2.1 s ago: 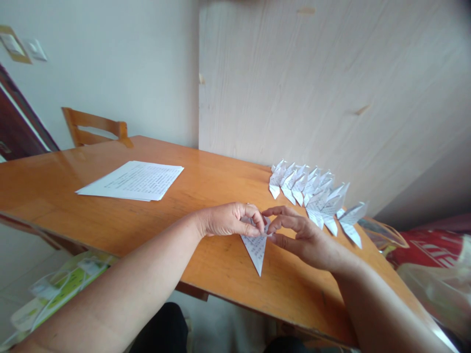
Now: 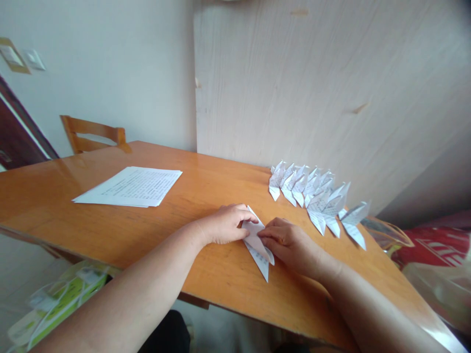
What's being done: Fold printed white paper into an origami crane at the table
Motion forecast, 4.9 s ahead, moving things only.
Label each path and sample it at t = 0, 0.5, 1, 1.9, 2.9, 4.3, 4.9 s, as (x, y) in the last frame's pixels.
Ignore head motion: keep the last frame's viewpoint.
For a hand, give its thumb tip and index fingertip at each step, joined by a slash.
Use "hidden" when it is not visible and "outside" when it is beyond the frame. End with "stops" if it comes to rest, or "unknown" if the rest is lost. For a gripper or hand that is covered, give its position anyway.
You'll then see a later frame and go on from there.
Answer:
left hand: (246, 232)/(259, 228) (254, 233)/(261, 237) (255, 238)/(261, 235) (255, 247)/(260, 235) (256, 248)/(264, 224) (261, 254)/(263, 233) (266, 251)/(263, 231)
right hand: (265, 240)/(258, 247) (265, 242)/(255, 243) (266, 246)/(259, 247) (271, 255)/(269, 257) (265, 244)/(256, 247) (268, 261)/(271, 265) (274, 275)/(271, 276)

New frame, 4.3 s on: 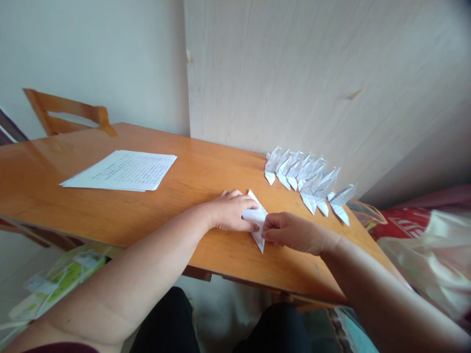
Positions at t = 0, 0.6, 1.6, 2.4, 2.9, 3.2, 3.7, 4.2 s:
left hand: (258, 231)/(260, 214) (263, 229)/(260, 212) (262, 237)/(260, 212) (260, 236)/(260, 213) (258, 236)/(260, 213) (258, 236)/(260, 212) (260, 238)/(260, 211) (256, 243)/(261, 212)
right hand: (265, 237)/(267, 240) (271, 248)/(269, 249) (266, 239)/(268, 247) (263, 239)/(271, 251) (264, 245)/(266, 252) (264, 246)/(268, 255) (269, 248)/(269, 259) (271, 255)/(259, 234)

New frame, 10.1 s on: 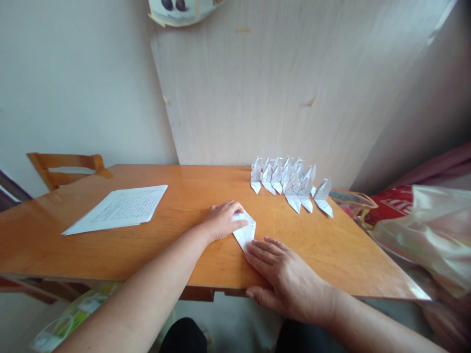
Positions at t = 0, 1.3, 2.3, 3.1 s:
folded printed white paper: (244, 230) (246, 226) (245, 269) (203, 303)
left hand: (247, 223)/(243, 215) (238, 195)/(231, 195) (244, 287)/(256, 271) (199, 305)/(216, 282)
right hand: (252, 298)/(243, 254) (251, 296)/(242, 255) (284, 243)/(272, 236) (221, 323)/(227, 320)

